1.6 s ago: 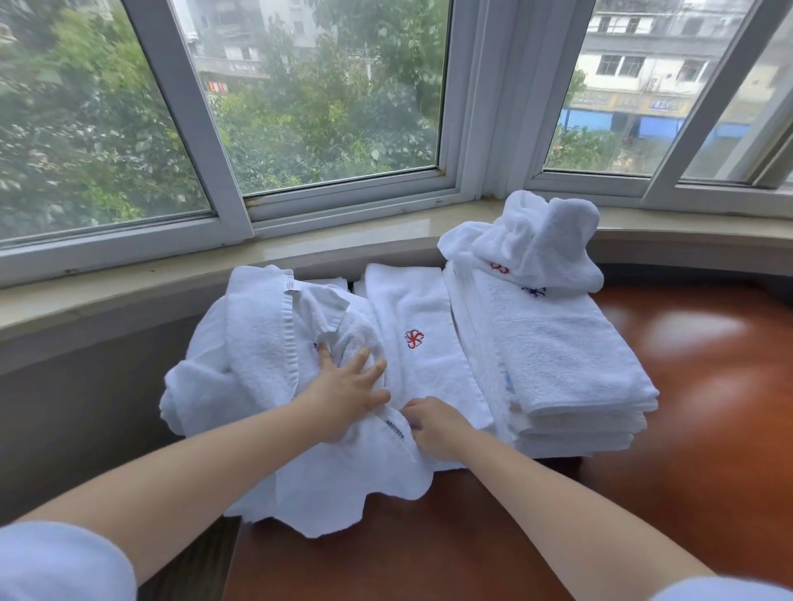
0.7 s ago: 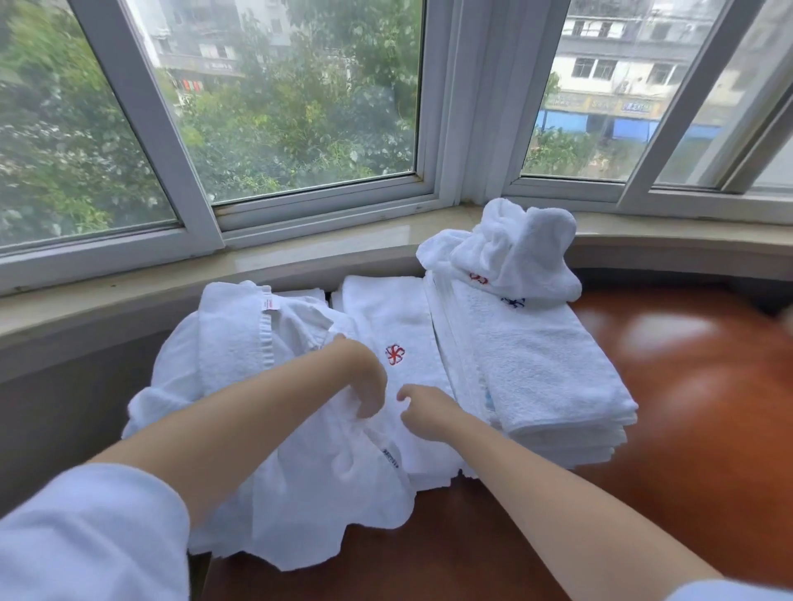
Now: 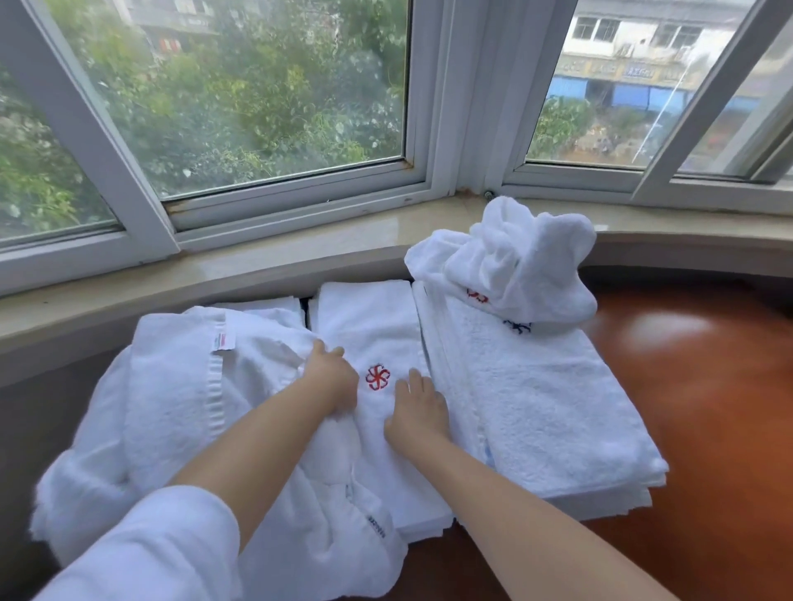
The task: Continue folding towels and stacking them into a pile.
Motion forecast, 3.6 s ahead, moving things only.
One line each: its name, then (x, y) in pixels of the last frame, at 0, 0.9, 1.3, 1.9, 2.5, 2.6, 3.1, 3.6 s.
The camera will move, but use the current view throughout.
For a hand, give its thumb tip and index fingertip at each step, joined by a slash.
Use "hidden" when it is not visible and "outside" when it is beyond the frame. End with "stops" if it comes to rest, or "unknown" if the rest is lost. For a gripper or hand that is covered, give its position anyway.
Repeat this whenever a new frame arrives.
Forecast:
white towel with red flower emblem: (511, 268) (511, 268) (503, 260) (502, 258) (616, 320) (652, 339) outside (756, 457)
left hand: (338, 394)/(339, 385) (367, 371)/(373, 365) (392, 339)/(409, 333) (420, 328)/(432, 298) (622, 363)/(601, 324) (677, 387)/(654, 334) outside outside/(725, 423)
right hand: (396, 412)/(401, 379) (421, 353)/(410, 332) (512, 268)/(534, 245) (539, 261)/(560, 249) (771, 255)/outside outside outside outside

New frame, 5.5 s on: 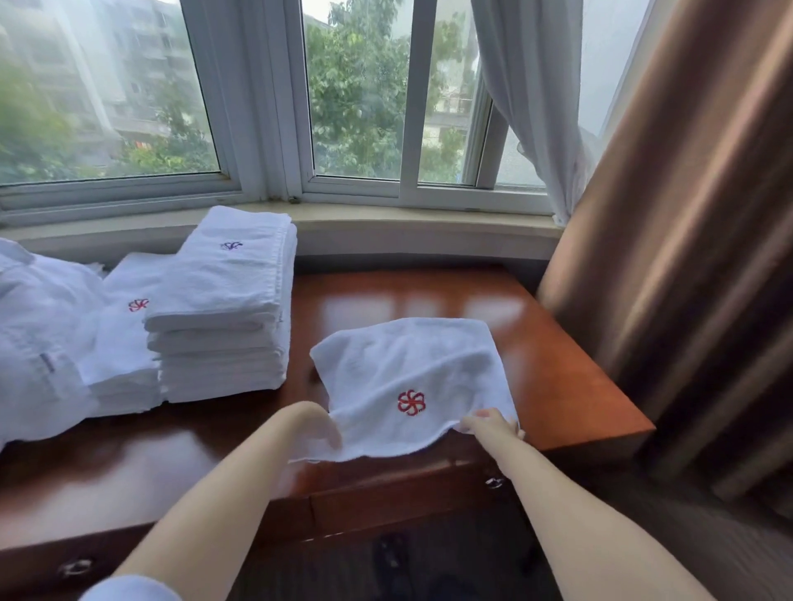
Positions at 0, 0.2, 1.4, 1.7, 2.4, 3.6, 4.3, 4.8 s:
white towel with red flower emblem: (409, 382) (412, 386) (410, 357) (409, 393) (408, 399) (402, 366) (402, 384) (408, 386)
left hand: (336, 433)/(323, 443) (347, 431)/(337, 428) (349, 342)/(337, 349) (337, 415)/(316, 411) (343, 370)/(344, 383) (312, 390)/(303, 386) (315, 449)/(290, 447) (305, 421)/(296, 431)
right hand: (460, 421)/(474, 413) (482, 427)/(515, 424) (483, 345)/(490, 337) (515, 379)/(520, 374) (465, 360)/(471, 365) (526, 384)/(521, 385) (513, 430)/(529, 431) (516, 432)/(518, 436)

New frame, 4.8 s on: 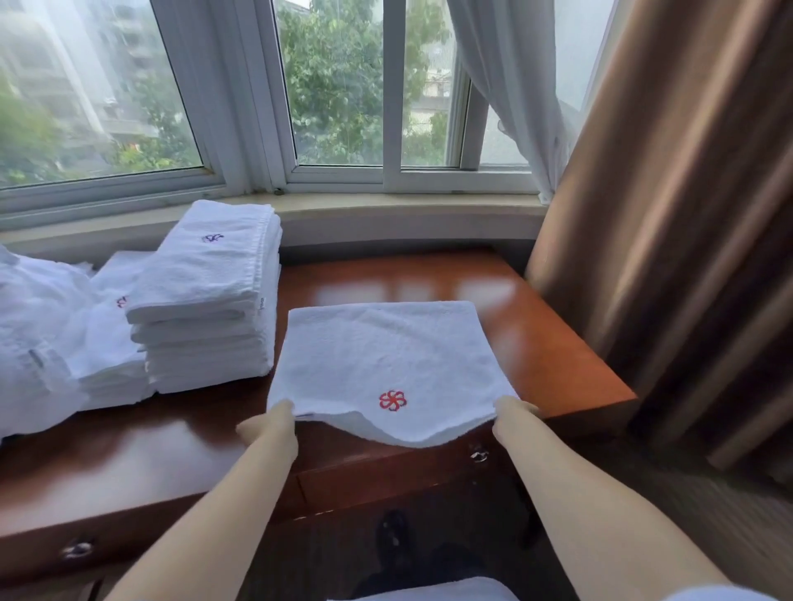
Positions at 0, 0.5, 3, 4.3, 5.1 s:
white towel with red flower emblem: (390, 366) (385, 380) (414, 388) (396, 360) (394, 358)
left hand: (290, 404)/(282, 414) (309, 412)/(305, 429) (264, 319)/(265, 329) (302, 365)/(300, 370) (342, 351)/(341, 345)
right hand: (499, 406)/(499, 409) (450, 390)/(452, 396) (545, 310)/(549, 314) (506, 344)/(507, 335) (461, 318)/(469, 312)

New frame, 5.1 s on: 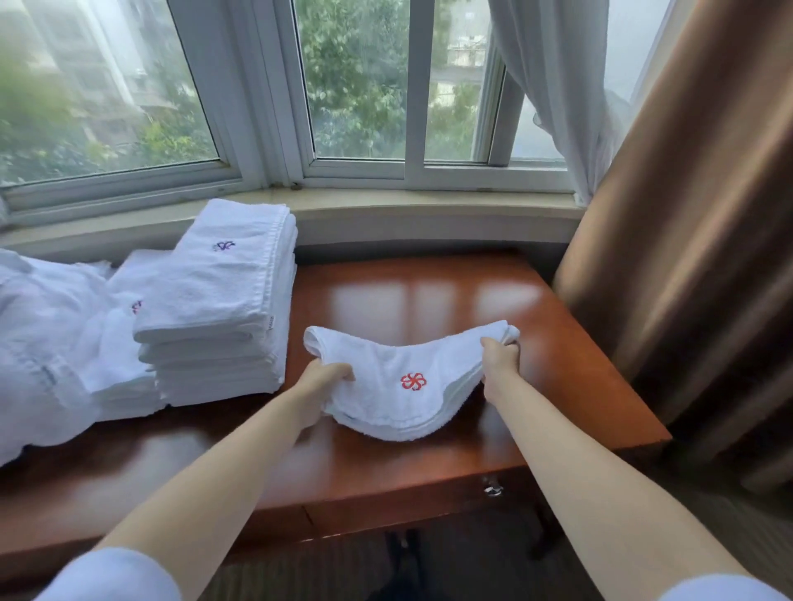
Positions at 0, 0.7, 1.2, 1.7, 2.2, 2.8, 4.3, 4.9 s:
white towel with red flower emblem: (406, 384) (259, 233) (17, 216) (49, 241) (25, 236) (0, 262) (74, 292) (79, 287)
left hand: (351, 377)/(351, 367) (184, 204)/(177, 186) (4, 209)/outside (52, 258)/(58, 280) (61, 281)/(64, 273) (26, 343)/(24, 347) (69, 304)/(78, 306) (124, 293)/(133, 277)
right hand: (480, 342)/(490, 334) (318, 167)/(324, 146) (81, 148)/(88, 132) (143, 215)/(163, 217) (88, 333)/(118, 300) (115, 321)/(109, 314) (83, 366)/(132, 329) (102, 337)/(141, 319)

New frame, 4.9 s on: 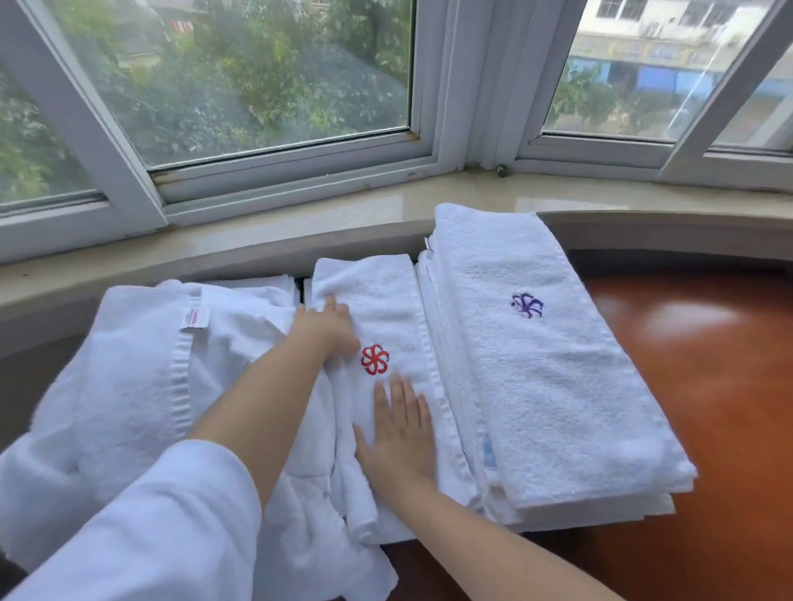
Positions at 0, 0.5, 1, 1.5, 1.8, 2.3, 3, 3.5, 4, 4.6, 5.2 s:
white towel with red emblem and label: (146, 366) (146, 366) (146, 366) (159, 348) (169, 409) (236, 489) (289, 436) (383, 404) (709, 421) (694, 470) (646, 453)
left hand: (345, 340)/(339, 309) (331, 355)/(340, 326) (325, 371)/(335, 369) (212, 405)/(189, 348) (143, 440)/(157, 469) (217, 531)/(235, 513) (151, 530)/(129, 568) (289, 344)/(282, 401) outside (749, 519)/(730, 462) outside/(691, 532)
right hand: (358, 421)/(383, 384) (358, 418)/(382, 375) (388, 460)/(384, 428) (372, 436)/(362, 399) (312, 480)/(319, 415) (189, 591)/(181, 548) (334, 461)/(344, 445) unknown

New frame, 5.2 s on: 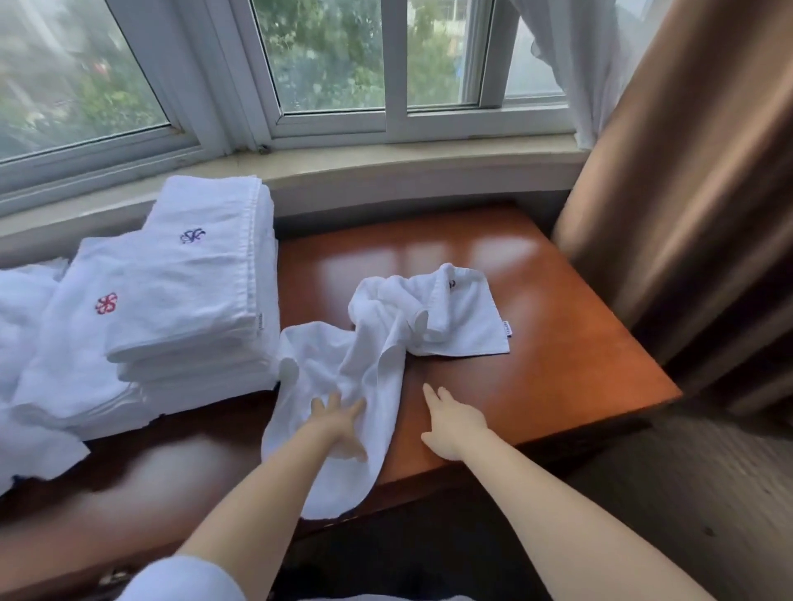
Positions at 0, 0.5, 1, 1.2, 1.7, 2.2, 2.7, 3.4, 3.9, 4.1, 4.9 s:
white towel with red emblem and label: (375, 353) (371, 365) (368, 402) (385, 406) (405, 390) (378, 329) (383, 357) (390, 394) (394, 362) (393, 352) (397, 357)
left hand: (367, 454)/(363, 393) (332, 405)/(347, 362) (336, 434)/(336, 425) (337, 395)/(339, 406) (372, 352)/(373, 352) (317, 261)/(278, 227) (351, 386)/(347, 365) (365, 407)/(351, 372) (375, 338)/(356, 306) (374, 313)/(357, 284) (344, 457)/(328, 436)
right hand: (424, 430)/(427, 380) (397, 417)/(404, 381) (400, 434)/(407, 428) (420, 406)/(433, 422) (404, 322)/(447, 311) (435, 238)/(448, 218) (397, 375)/(413, 346) (415, 393)/(441, 364) (410, 321)/(427, 296) (407, 297)/(422, 275) (398, 409)/(397, 383)

